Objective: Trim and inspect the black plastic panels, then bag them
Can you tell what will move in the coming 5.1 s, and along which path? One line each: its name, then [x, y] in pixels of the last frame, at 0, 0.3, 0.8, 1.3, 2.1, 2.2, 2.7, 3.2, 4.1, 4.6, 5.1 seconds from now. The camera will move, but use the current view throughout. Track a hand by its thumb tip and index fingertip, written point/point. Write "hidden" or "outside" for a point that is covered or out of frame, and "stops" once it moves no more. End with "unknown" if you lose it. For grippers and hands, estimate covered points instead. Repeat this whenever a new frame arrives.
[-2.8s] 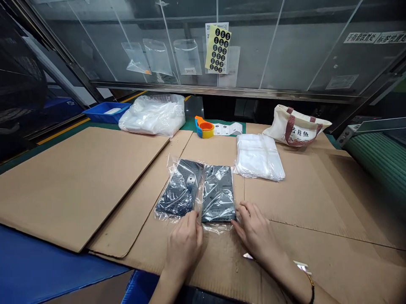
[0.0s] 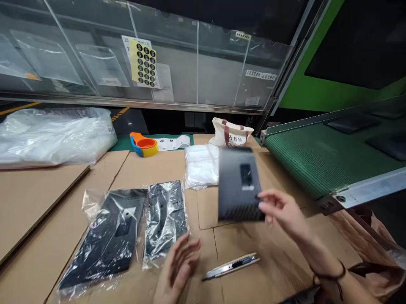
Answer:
black plastic panel: [240, 184] [200, 267] [198, 271] [201, 273] [199, 276] [198, 276] [199, 275] [198, 275] stops
silver utility knife: [232, 266] [232, 266] [250, 232] [218, 232] [216, 241] [215, 237] [215, 230] [215, 233] [215, 230] stops
right hand: [258, 203]/[258, 198] [242, 277]/[232, 249] [250, 238]/[242, 234] [233, 237]/[219, 224] [232, 243]/[220, 233] [231, 242]/[219, 231] [231, 235]/[220, 224] stops

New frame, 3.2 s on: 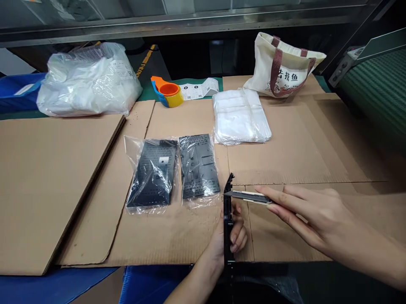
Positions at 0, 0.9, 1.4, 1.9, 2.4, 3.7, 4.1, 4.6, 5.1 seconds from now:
black plastic panel: [228, 224] [227, 225] [227, 226] [227, 226] [227, 226] [226, 226] [227, 226] [225, 228] [243, 230]
silver utility knife: [255, 198] [255, 195] [255, 194] [255, 194] [255, 194] [254, 199] [254, 194] [253, 207] [279, 203]
left hand: [225, 208]/[238, 214] [226, 209]/[238, 214] [225, 210]/[239, 214] [226, 209]/[239, 214] [228, 209]/[240, 214] [226, 209]/[238, 215] [226, 209]/[239, 214] [226, 211]/[241, 216] [220, 210]/[222, 198]
right hand: [275, 208]/[257, 191] [276, 203]/[257, 187] [274, 202]/[256, 186] [276, 204]/[257, 188] [275, 204]/[257, 189] [275, 208]/[257, 191] [275, 203]/[258, 187] [276, 216]/[253, 201] [282, 205]/[272, 198]

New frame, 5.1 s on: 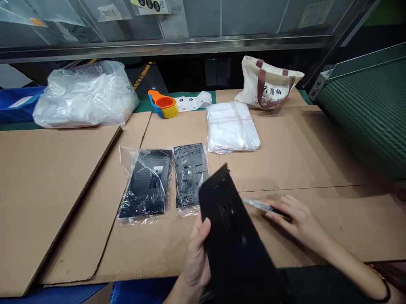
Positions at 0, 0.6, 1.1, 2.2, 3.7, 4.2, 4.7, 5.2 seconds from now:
black plastic panel: [233, 236] [237, 170] [255, 169] [253, 168] [249, 172] [250, 165] [245, 167] [242, 167]
silver utility knife: [268, 209] [254, 226] stops
left hand: [212, 217]/[213, 205] [228, 186]/[228, 178] [232, 190]/[212, 160] [234, 192]/[210, 159] [203, 171]/[207, 163] [207, 174]/[208, 159] [206, 172]/[203, 158] [204, 174]/[199, 158]
right hand: [271, 210]/[262, 204] [278, 158]/[261, 162] [288, 159]/[279, 157] [285, 160]/[276, 159] [280, 160]/[272, 161] [285, 159]/[273, 159] [298, 172]/[263, 161] [272, 175]/[266, 171]

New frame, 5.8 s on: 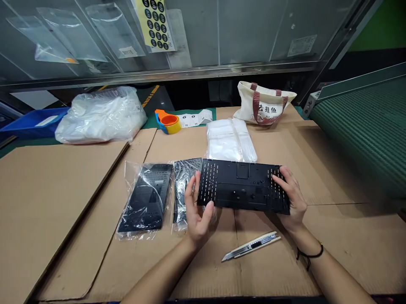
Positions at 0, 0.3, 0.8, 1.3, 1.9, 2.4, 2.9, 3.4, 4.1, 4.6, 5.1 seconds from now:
black plastic panel: [243, 186] [244, 186] [247, 186] [241, 186] [244, 185] [294, 150] [289, 153] [280, 171] [268, 170] [262, 171] [262, 167]
left hand: [210, 202]/[194, 179] [211, 201]/[195, 177] [222, 209]/[199, 178] [216, 205]/[197, 176] [210, 210]/[191, 180] [220, 161]/[226, 165] [217, 152]/[222, 153] [231, 148]/[228, 145] [234, 150]/[231, 148] [234, 148]/[230, 147] [227, 126]/[223, 126]
right hand: [270, 194]/[275, 179] [272, 192]/[282, 179] [277, 185]/[279, 172] [271, 189]/[275, 176] [276, 184]/[266, 181] [301, 168]/[295, 168] [300, 170]/[291, 168] [302, 185]/[293, 200] [284, 191]/[274, 189] [272, 189]/[267, 192] [269, 185]/[267, 194]

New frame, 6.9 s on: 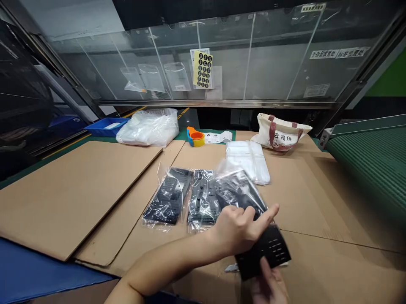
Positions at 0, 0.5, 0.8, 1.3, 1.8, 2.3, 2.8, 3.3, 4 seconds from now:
black plastic panel: [252, 225] [254, 213] [264, 213] [239, 202] [246, 205] [253, 207] [259, 210] [213, 194] [206, 197]
clear plastic bag: [240, 193] [253, 217] [265, 216] [241, 206] [248, 208] [254, 211] [261, 214] [213, 196] [206, 200]
left hand: [268, 221]/[278, 205] [266, 276]/[302, 286] [241, 276]/[246, 231] [241, 236]/[239, 212] [231, 213]/[225, 183] [217, 188]/[215, 183] [233, 204]/[231, 185] [207, 182]/[208, 178] [196, 194]/[195, 179]
right hand: [259, 260]/[256, 254] [262, 259]/[254, 248] [272, 257]/[266, 234] [263, 254]/[248, 237] unknown

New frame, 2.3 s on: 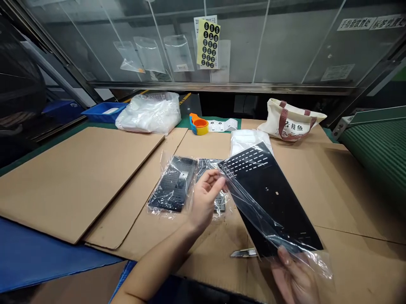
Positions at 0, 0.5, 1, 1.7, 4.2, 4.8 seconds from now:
black plastic panel: [270, 201] [274, 204] [222, 185] [211, 187] [215, 170] [215, 170]
clear plastic bag: [270, 204] [275, 207] [222, 188] [211, 190] [215, 170] [215, 170]
left hand: [224, 178]/[221, 173] [243, 195]/[238, 175] [212, 172]/[213, 168] [199, 183]/[198, 168] unknown
right hand: [278, 247]/[278, 238] [281, 252]/[282, 236] [262, 256]/[253, 239] [267, 239]/[256, 223] outside outside

